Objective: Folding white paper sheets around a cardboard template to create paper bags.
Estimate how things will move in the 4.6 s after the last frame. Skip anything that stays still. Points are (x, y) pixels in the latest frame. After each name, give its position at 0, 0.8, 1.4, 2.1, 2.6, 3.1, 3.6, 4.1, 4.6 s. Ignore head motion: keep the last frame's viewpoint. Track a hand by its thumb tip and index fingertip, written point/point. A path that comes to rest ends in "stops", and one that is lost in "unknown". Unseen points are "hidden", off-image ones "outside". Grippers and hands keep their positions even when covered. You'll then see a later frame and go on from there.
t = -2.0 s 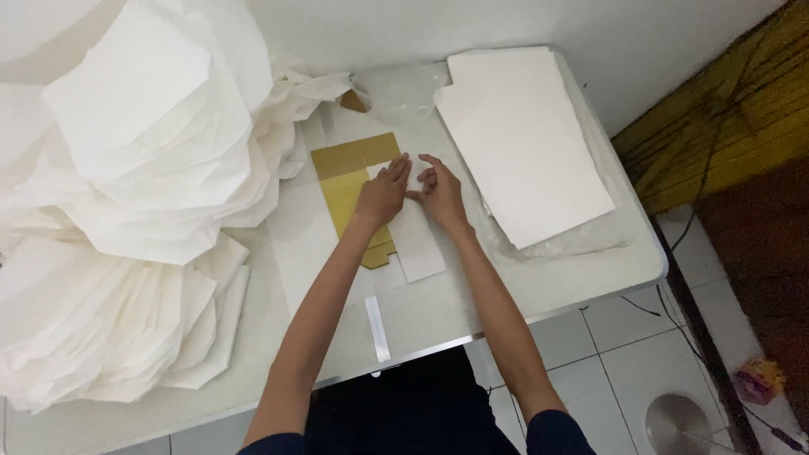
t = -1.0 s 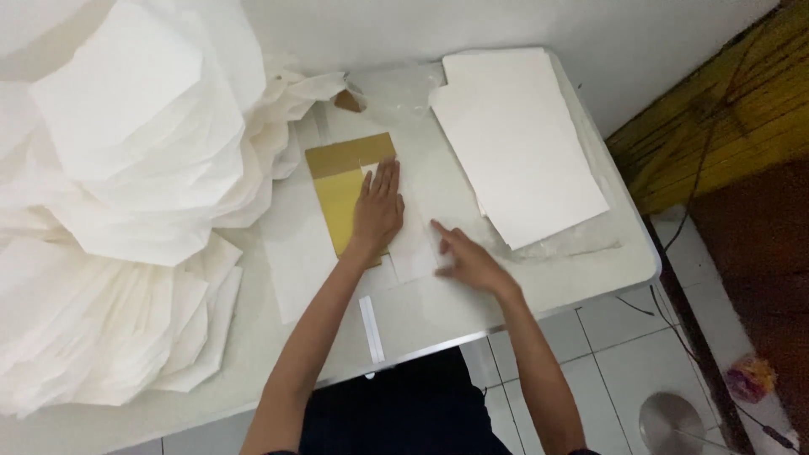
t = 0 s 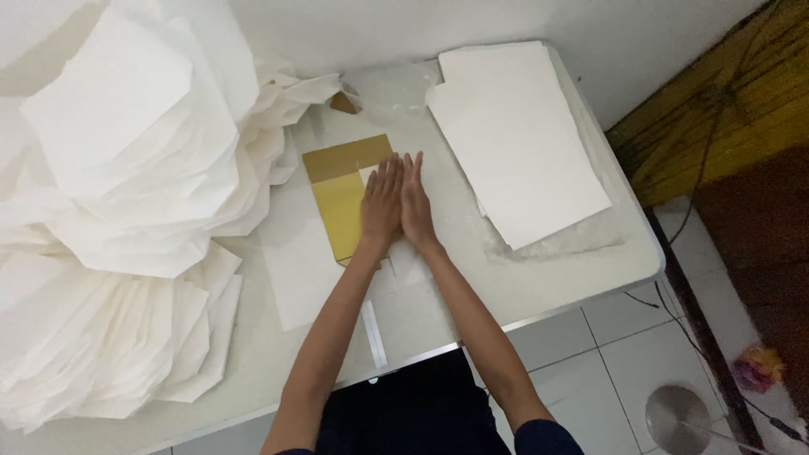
left hand: (403, 193)/(402, 165) (405, 192)/(397, 163) (394, 196)/(383, 155) (335, 278)/(311, 257) (374, 240)/(367, 220) (385, 226)/(370, 197) (380, 222)/(367, 190) stops
right hand: (409, 176)/(418, 149) (418, 287)/(413, 254) (410, 200)/(405, 167) (397, 217)/(392, 205) (398, 218)/(399, 204) (397, 220)/(381, 197) (392, 217)/(374, 193) (386, 218)/(373, 195) (385, 220)/(371, 196)

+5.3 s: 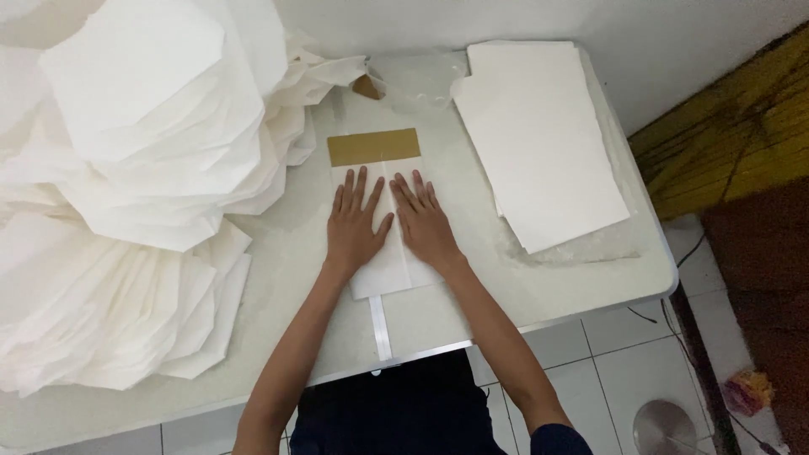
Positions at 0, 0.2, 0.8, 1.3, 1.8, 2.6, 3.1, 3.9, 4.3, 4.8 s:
left hand: (394, 213)/(383, 179) (395, 213)/(385, 180) (383, 181)/(384, 172) (385, 189)/(382, 164) (360, 188)/(340, 163) (365, 269)/(357, 233) (389, 280)/(382, 249) (398, 297)/(376, 249) (397, 298)/(385, 244) (397, 296)/(387, 248)
right hand: (399, 209)/(389, 183) (396, 208)/(384, 182) (388, 207)/(387, 182) (393, 208)/(386, 182) (386, 200)/(386, 181) (366, 189)/(353, 165) (364, 186)/(353, 166) (410, 294)/(412, 244) (415, 290)/(409, 246) (425, 286)/(411, 246)

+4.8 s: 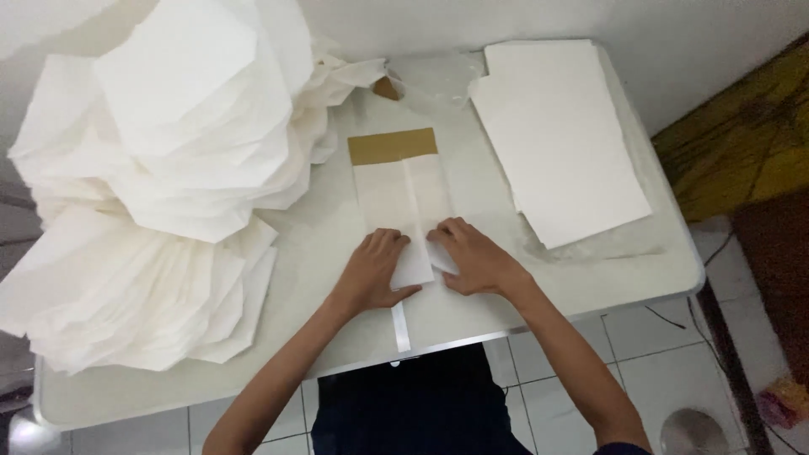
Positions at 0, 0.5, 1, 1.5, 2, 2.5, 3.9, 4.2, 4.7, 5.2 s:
left hand: (417, 289)/(407, 242) (405, 251)/(401, 244) (401, 247)/(404, 236) (401, 262)/(407, 236) (390, 265)/(408, 245) (391, 239)/(404, 234) (400, 225)/(393, 225) (402, 226)/(395, 222) (401, 225)/(396, 214) (403, 225)/(399, 210)
right hand: (445, 279)/(430, 240) (440, 265)/(427, 238) (440, 262)/(429, 239) (436, 252)/(428, 230) (435, 260)/(426, 242) (431, 242)/(427, 235) (429, 220)/(434, 220) (430, 219)/(425, 211) (429, 220)/(426, 212) (430, 224)/(431, 220)

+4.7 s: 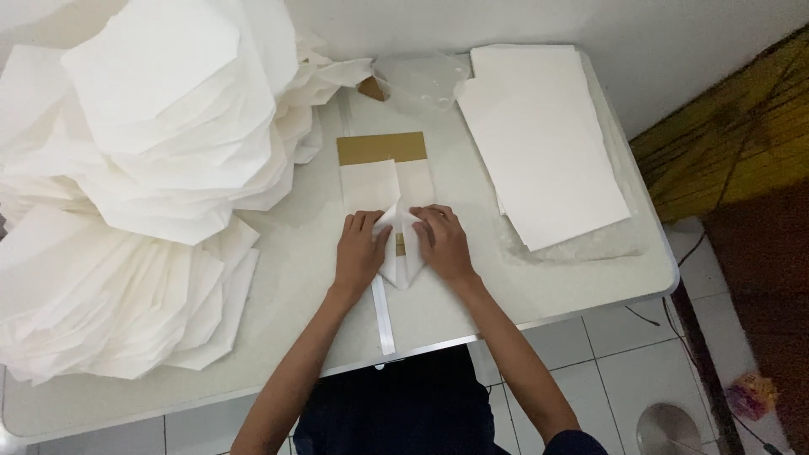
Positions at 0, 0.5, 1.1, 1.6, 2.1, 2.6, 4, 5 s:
left hand: (387, 227)/(382, 216) (389, 227)/(385, 212) (388, 225)/(384, 208) (388, 224)/(382, 202) (395, 216)/(382, 190) (393, 213)/(383, 189) (395, 211)/(369, 176) (368, 228)/(362, 195)
right hand: (415, 223)/(412, 214) (416, 227)/(417, 222) (414, 220)/(412, 218) (412, 216)/(414, 220) (410, 206)/(414, 212) (409, 208)/(412, 212) (404, 204)/(395, 177) (399, 216)/(385, 211)

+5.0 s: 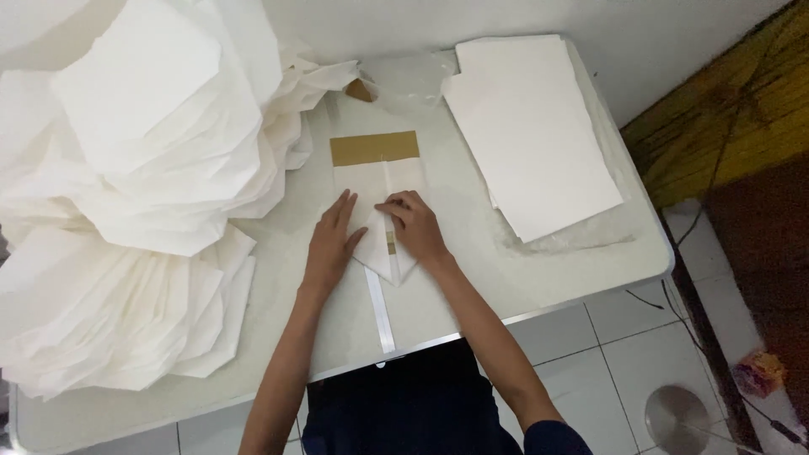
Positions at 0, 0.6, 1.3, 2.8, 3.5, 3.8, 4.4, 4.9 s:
white paper sheet: (383, 216) (383, 218) (383, 213) (380, 201) (380, 200) (379, 201) (381, 194) (378, 192)
left hand: (362, 227)/(355, 195) (349, 237)/(357, 199) (383, 211)/(389, 200) (378, 187)/(375, 169) (389, 191)/(383, 178) (385, 189)/(382, 184) (380, 219)/(383, 206) (388, 225)/(390, 225)
right hand: (393, 213)/(378, 210) (377, 221)/(378, 207) (399, 211)/(396, 195) (389, 208)/(384, 201) (368, 228)/(376, 208) (370, 225)/(376, 208) (390, 238)/(388, 216) (398, 221)/(395, 212)

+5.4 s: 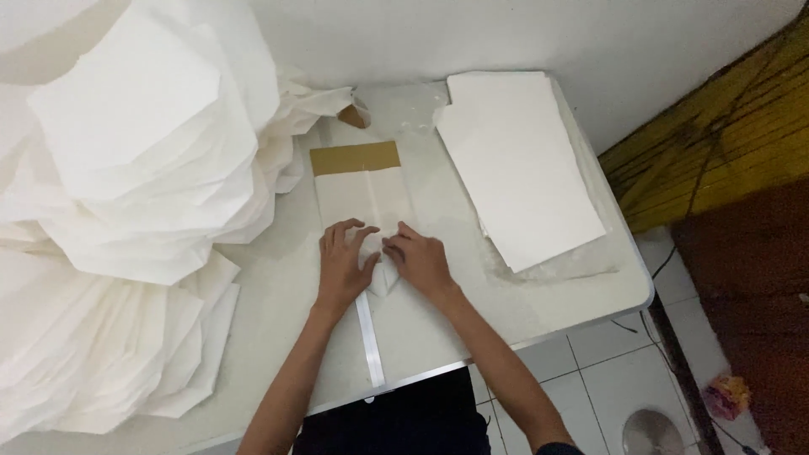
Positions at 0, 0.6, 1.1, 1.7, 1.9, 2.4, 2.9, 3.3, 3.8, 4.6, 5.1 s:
left hand: (376, 252)/(375, 230) (377, 255)/(372, 243) (396, 299)/(382, 284) (381, 281)/(384, 264) (366, 296)/(364, 265) (369, 271)/(368, 271) (368, 256)/(368, 256) (369, 251)/(366, 252) (370, 251)/(366, 248) (372, 255)/(360, 220) (370, 257)/(366, 250)
right hand: (386, 247)/(385, 246) (383, 250)/(379, 248) (384, 250)/(378, 245) (384, 248)/(386, 246) (385, 253)/(385, 249) (391, 260)/(376, 247) (383, 264)/(381, 249) (387, 255)/(384, 244) (389, 257)/(387, 251) (390, 247)/(390, 223) (394, 255)/(382, 236)

